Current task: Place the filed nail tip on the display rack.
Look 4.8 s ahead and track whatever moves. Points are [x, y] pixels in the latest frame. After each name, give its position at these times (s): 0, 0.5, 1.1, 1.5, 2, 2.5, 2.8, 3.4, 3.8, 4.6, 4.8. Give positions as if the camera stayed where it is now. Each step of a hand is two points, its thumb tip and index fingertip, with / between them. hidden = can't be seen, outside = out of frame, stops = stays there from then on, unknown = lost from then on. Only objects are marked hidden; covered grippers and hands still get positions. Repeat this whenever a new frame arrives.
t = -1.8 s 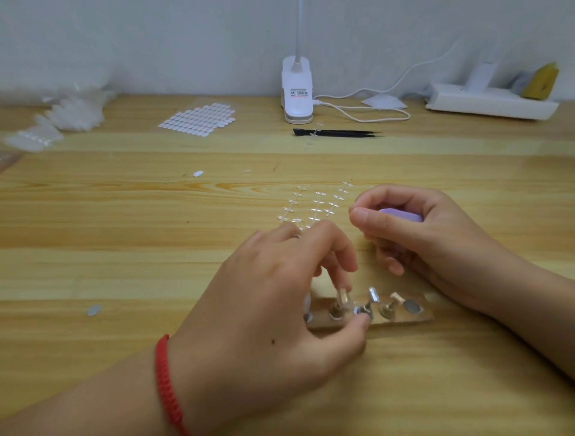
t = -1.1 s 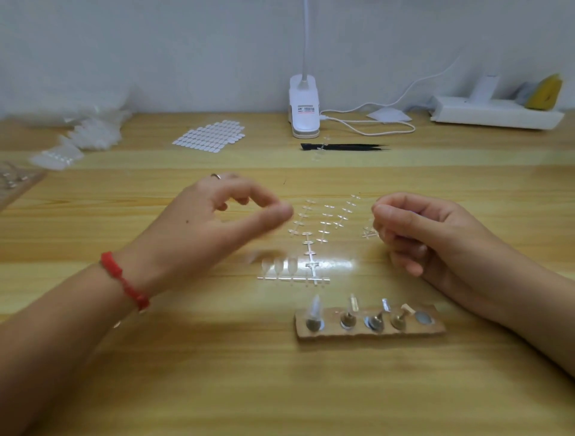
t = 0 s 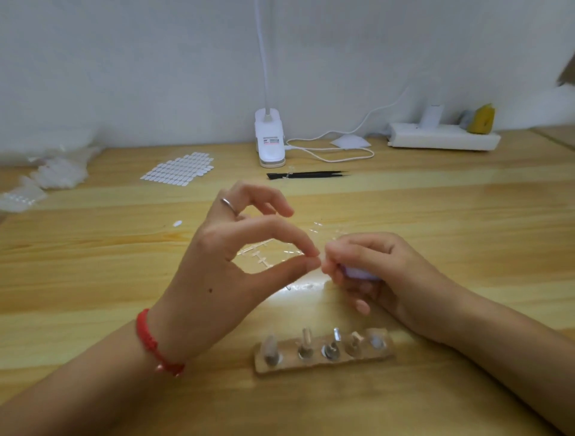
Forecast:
purple and pink nail buffer block: [361, 272] [368, 253] [365, 251] [362, 255] [358, 259] [365, 252] [367, 249] [348, 249] [310, 260] [309, 262] [307, 268]
clear plastic nail tip strip: [323, 261] [313, 249] [320, 251] [320, 256] [319, 264] [320, 253] [320, 250] [256, 321] stops
clear artificial nail tip: [319, 258] [303, 249] [304, 249] [302, 252] [308, 262] [304, 253] [304, 250] [303, 247] [301, 252] [300, 254] [295, 248]
left hand: [324, 263]/[321, 253] [310, 263]/[311, 258] [303, 259]/[306, 261] [308, 263]/[305, 267] [313, 270]/[315, 270] [306, 263]/[298, 270] [323, 262]/[298, 266] [314, 261]/[305, 263] [296, 248]/[307, 264] [300, 252]/[306, 270] [295, 249]/[303, 266]
right hand: [323, 243]/[323, 278] [321, 253]/[316, 258] [323, 258]/[317, 263] [325, 263]/[319, 273] [322, 270]/[314, 276] [318, 256]/[326, 268] [314, 259]/[327, 261] [352, 244]/[310, 230] [322, 265]/[302, 233] [316, 269]/[299, 238] [313, 277]/[299, 243]

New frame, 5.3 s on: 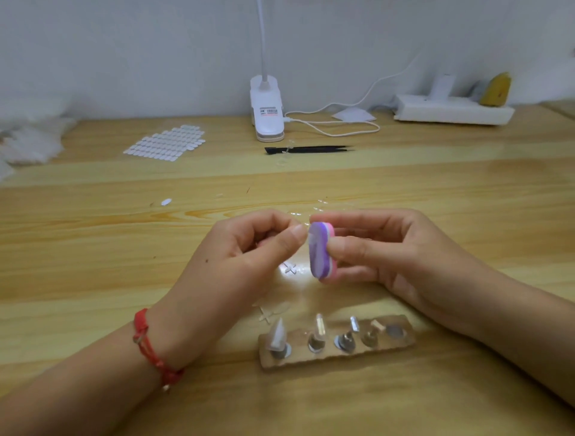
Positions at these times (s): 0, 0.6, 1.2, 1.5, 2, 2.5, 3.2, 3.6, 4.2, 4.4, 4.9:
purple and pink nail buffer block: [322, 250] [319, 252] [318, 247] [320, 244] [320, 244] [320, 244] [322, 242] [322, 239] [323, 237] [317, 252] [318, 252]
clear artificial nail tip: [310, 232] [312, 219] [307, 219] [310, 222] [310, 223] [312, 226] [313, 226] [312, 226] [313, 227] [309, 224] [307, 229]
left hand: [325, 232]/[314, 253] [313, 223]/[314, 226] [307, 221]/[311, 222] [311, 222]/[316, 221] [311, 220]/[316, 223] [311, 221]/[316, 227] [312, 223]/[317, 229] [310, 222]/[313, 228] [310, 224]/[316, 232] [309, 220]/[317, 226] [304, 225]/[311, 235]
right hand: [339, 248]/[309, 219] [331, 254]/[308, 224] [326, 252]/[311, 221] [328, 249]/[311, 220] [323, 255]/[311, 220] [330, 253]/[312, 220] [331, 251]/[316, 217] [338, 248]/[316, 217] [333, 247]/[313, 217] [333, 259]/[308, 228] [331, 254]/[303, 222]

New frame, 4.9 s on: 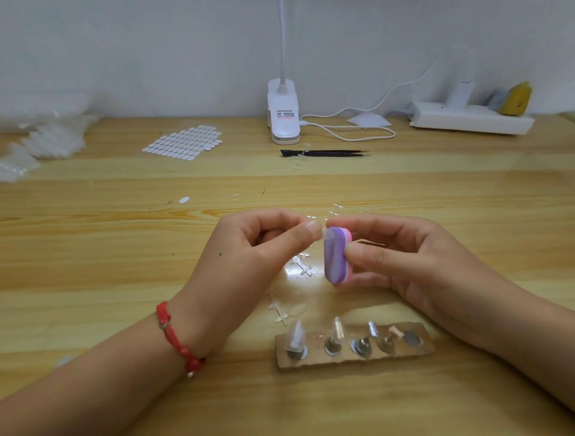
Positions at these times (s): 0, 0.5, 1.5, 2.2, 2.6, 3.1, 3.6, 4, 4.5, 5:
clear artificial nail tip: [327, 232] [327, 234] [334, 244] [335, 244] [332, 240] [328, 235] [334, 242] [327, 235] [336, 245] [329, 235]
left hand: [325, 228]/[330, 238] [328, 230]/[332, 244] [336, 240]/[340, 255] [336, 237]/[342, 256] [335, 235]/[338, 249] [331, 231]/[331, 243] [341, 238]/[332, 250] [328, 229]/[326, 244] [349, 241]/[337, 254] [342, 231]/[329, 240]
right hand: [351, 258]/[322, 226] [344, 272]/[324, 225] [360, 266]/[328, 229] [359, 267]/[329, 227] [347, 281]/[328, 234] [353, 274]/[330, 232] [355, 258]/[331, 229] [347, 255]/[323, 227] [356, 248]/[326, 222] [360, 249]/[331, 222]

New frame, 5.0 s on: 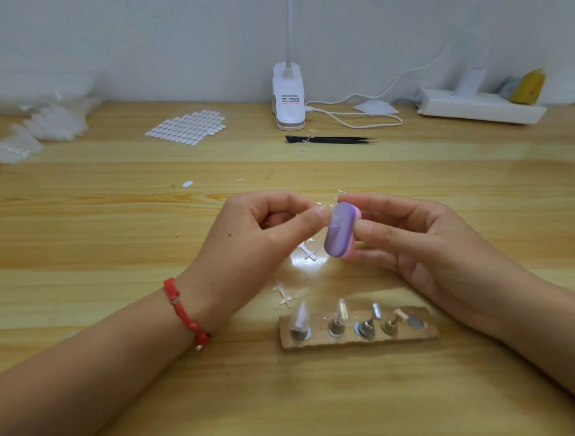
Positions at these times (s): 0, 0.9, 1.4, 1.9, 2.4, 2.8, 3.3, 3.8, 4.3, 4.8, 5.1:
purple and pink nail buffer block: [341, 230] [349, 217] [341, 233] [339, 237] [338, 237] [400, 234] [395, 221] [350, 233] [354, 231] [414, 231] [403, 250]
clear artificial nail tip: [335, 218] [338, 215] [336, 217] [336, 218] [334, 217] [343, 214] [344, 215] [337, 215] [300, 179] [354, 211] [356, 214]
left hand: [348, 214]/[335, 224] [345, 216]/[332, 231] [345, 215]/[330, 234] [341, 217]/[331, 236] [337, 215]/[328, 234] [344, 213]/[344, 220] [349, 214]/[352, 215] [336, 208]/[336, 221] [302, 172]/[308, 183] [370, 223]/[362, 229] [366, 236]/[364, 208]
right hand: [366, 233]/[337, 205] [363, 230]/[349, 201] [359, 238]/[345, 210] [358, 239]/[345, 209] [358, 243]/[341, 214] [376, 217]/[368, 231] [362, 229]/[349, 232] [358, 230]/[333, 200] [362, 228]/[342, 213] [353, 226]/[346, 229] [362, 222]/[363, 256]

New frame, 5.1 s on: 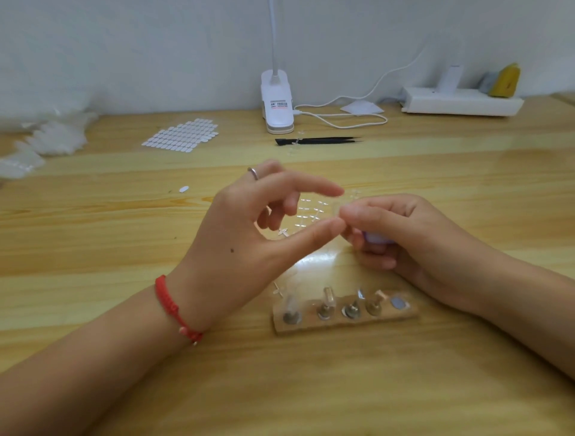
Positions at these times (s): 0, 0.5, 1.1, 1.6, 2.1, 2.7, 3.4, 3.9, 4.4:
purple and pink nail buffer block: [379, 236] [394, 217] [396, 218] [394, 217] [393, 216] [442, 181] [462, 158] [450, 165] [441, 169]
clear plastic nail tip strip: [277, 288] [277, 288] [277, 288] [277, 288] [277, 288] [277, 288] [277, 288] [277, 288] [263, 208]
clear artificial nail tip: [339, 207] [375, 268] [364, 292] [360, 294] stops
clear artificial nail tip: hidden hidden hidden hidden hidden [278, 250] [278, 250] [278, 250] [285, 205]
left hand: [346, 225]/[344, 200] [389, 298]/[394, 266] [385, 322]/[379, 292] [382, 328]/[371, 295] [285, 232]/[287, 225] [252, 206]/[262, 197] [240, 198]/[264, 189] [263, 274]/[290, 251] [294, 217]/[291, 217]
right hand: [341, 213]/[344, 243] [368, 178]/[344, 194] [363, 178]/[346, 195] [364, 179]/[346, 197] [367, 180]/[348, 197] [428, 141]/[421, 148] [438, 144]/[437, 122] [421, 158]/[412, 150] [402, 164]/[397, 158]

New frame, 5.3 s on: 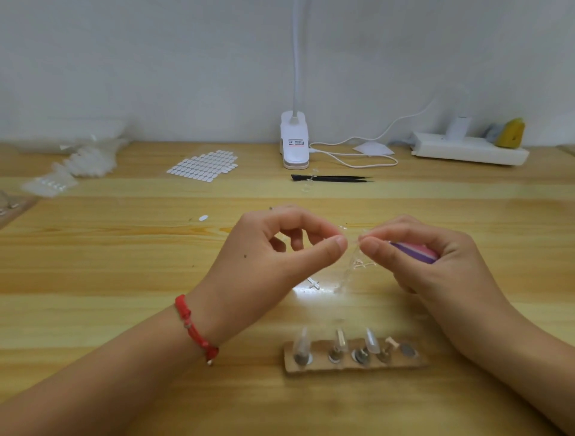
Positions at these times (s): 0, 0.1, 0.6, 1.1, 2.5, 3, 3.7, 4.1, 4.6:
purple and pink nail buffer block: [415, 252] [415, 252] [403, 261] [434, 243] [353, 261] [356, 252] [353, 263] [349, 269] [349, 271]
clear plastic nail tip strip: [350, 263] [361, 266] [364, 290] [378, 255] hidden hidden hidden hidden hidden
clear artificial nail tip: [349, 238] [348, 244] [349, 261] [343, 233] [340, 263] [344, 263] [346, 261] [346, 256] [341, 250]
left hand: [357, 244]/[352, 244] [357, 252]/[353, 251] [354, 270]/[359, 267] [360, 246]/[344, 247] [345, 264]/[345, 277] [348, 263]/[347, 273] [354, 258]/[347, 270] [347, 254]/[346, 265] [341, 249]/[343, 260]
right hand: [366, 249]/[357, 246] [367, 247]/[356, 246] [367, 260]/[347, 268] [384, 231]/[377, 229] [367, 264]/[345, 239] [370, 259]/[348, 234] [368, 266]/[344, 240] [368, 270]/[345, 242] [368, 273]/[345, 245]

